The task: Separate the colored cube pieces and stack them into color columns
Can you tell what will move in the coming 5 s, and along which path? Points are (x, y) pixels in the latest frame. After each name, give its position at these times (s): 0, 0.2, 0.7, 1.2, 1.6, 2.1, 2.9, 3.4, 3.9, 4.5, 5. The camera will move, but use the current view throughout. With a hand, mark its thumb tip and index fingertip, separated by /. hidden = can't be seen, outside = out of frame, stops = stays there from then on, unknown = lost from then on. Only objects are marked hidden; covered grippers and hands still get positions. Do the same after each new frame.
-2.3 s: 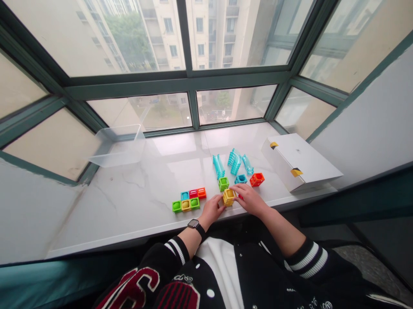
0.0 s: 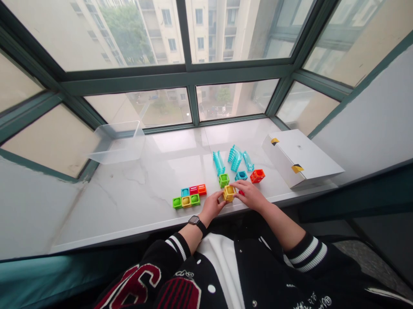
orange cube piece: (202, 189) (202, 189) (202, 189) (202, 189) (202, 190) (202, 189) (202, 191) (204, 194) (205, 192) (219, 187) (267, 170)
left hand: (227, 202)/(226, 192) (228, 202)/(227, 192) (228, 204)/(225, 191) (196, 193)/(196, 185) (203, 193)/(202, 185) (201, 192)/(200, 186) (204, 202)/(195, 190) (203, 202)/(197, 198) (207, 199)/(196, 191) (218, 195)/(214, 184) (200, 192)/(198, 186)
right hand: (234, 194)/(228, 185) (234, 194)/(228, 185) (234, 194)/(228, 185) (235, 192)/(231, 180) (248, 184)/(242, 179) (207, 200)/(197, 196) (202, 202)/(205, 184) (207, 200)/(207, 184) (206, 202)/(208, 179) (214, 198)/(217, 174) (261, 174)/(268, 163)

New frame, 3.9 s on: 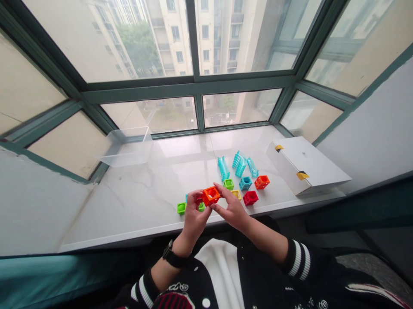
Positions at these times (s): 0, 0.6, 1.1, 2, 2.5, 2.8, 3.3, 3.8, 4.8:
orange cube piece: (210, 196) (225, 191) (271, 176) (265, 177) stops
left hand: (212, 203)/(202, 195) (224, 199)/(220, 188) (205, 196)/(203, 190) (203, 200)/(205, 196) (203, 199)/(204, 196) (203, 200)/(205, 196) (203, 199)/(200, 188) (183, 202)/(182, 195) (191, 196)/(194, 197)
right hand: (211, 205)/(213, 183) (219, 202)/(223, 178) (266, 180)/(272, 169) (262, 179)/(267, 171) (259, 181)/(264, 176) unknown

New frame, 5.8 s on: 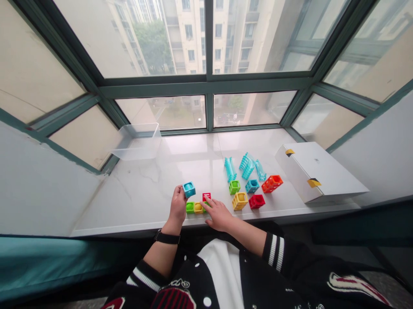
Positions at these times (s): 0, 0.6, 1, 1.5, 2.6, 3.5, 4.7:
blue cube piece: (189, 190) (206, 197) (214, 198) (233, 200) (259, 183) (254, 181) (254, 180)
left hand: (182, 186)/(185, 188) (203, 192)/(205, 192) (211, 199)/(211, 190) (222, 198)/(224, 199) (210, 198)/(211, 193) stops
right hand: (207, 222)/(200, 202) (209, 204)/(206, 190) (217, 206)/(214, 190) (230, 207)/(231, 185) (256, 187)/(259, 174) (251, 187)/(255, 174) (251, 186)/(254, 174)

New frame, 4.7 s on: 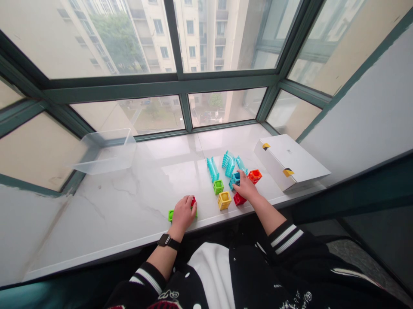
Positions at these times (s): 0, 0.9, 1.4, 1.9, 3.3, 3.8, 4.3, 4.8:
red cube piece: (193, 201) (193, 201) (193, 201) (194, 199) (205, 205) (211, 204) (242, 195) (246, 194)
left hand: (195, 202)/(195, 197) (193, 201)/(194, 194) (198, 205)/(188, 200) (195, 204)/(192, 194) (204, 213)/(199, 197) (209, 211)/(207, 198) (209, 212)/(211, 203) (193, 210)/(194, 203)
right hand: (235, 184)/(237, 171) (235, 187)/(241, 169) (214, 200)/(207, 188) (211, 210)/(202, 203) (208, 211)/(204, 194) (210, 211)/(208, 190) (238, 203)/(242, 182) (243, 199)/(246, 185)

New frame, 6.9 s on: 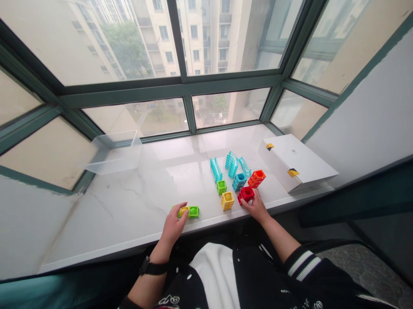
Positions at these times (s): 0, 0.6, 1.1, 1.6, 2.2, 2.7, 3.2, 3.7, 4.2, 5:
green cube piece: (194, 212) (194, 212) (195, 209) (198, 208) (193, 208) (218, 186) (218, 196) (212, 199) (229, 175) (222, 182)
left hand: (187, 210)/(188, 204) (189, 218)/(189, 204) (192, 214)/(193, 205) (194, 211)/(194, 202) (192, 210)/(193, 201) (193, 213)/(194, 204) (213, 209)/(208, 191) (213, 203)/(208, 193) (216, 191)/(213, 180) (221, 191)/(219, 178)
right hand: (242, 199)/(246, 190) (246, 203)/(257, 183) (245, 193)/(253, 177) (229, 202)/(227, 188) (196, 212)/(196, 203) (218, 191)/(216, 180) (218, 204)/(219, 182) (216, 204)/(211, 187) (233, 178)/(228, 170) (226, 186)/(222, 179)

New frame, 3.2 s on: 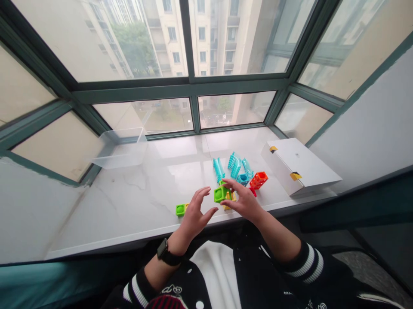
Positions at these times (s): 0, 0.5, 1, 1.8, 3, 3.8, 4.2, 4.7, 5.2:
green cube piece: (221, 194) (215, 196) (232, 174) (224, 181) stops
left hand: (215, 207)/(210, 189) (215, 201)/(210, 191) (218, 190)/(216, 179) (223, 190)/(221, 178) (222, 189)/(222, 182) (222, 189)/(222, 181) (209, 187)/(208, 180) (177, 215)/(174, 204) (187, 212)/(190, 203)
right hand: (220, 202)/(222, 180) (218, 202)/(214, 186) (235, 178)/(231, 170) (228, 185)/(225, 179) (227, 184)/(224, 179) (227, 185)/(224, 180) (227, 185)/(223, 178) (227, 184)/(223, 178) (225, 183)/(221, 172)

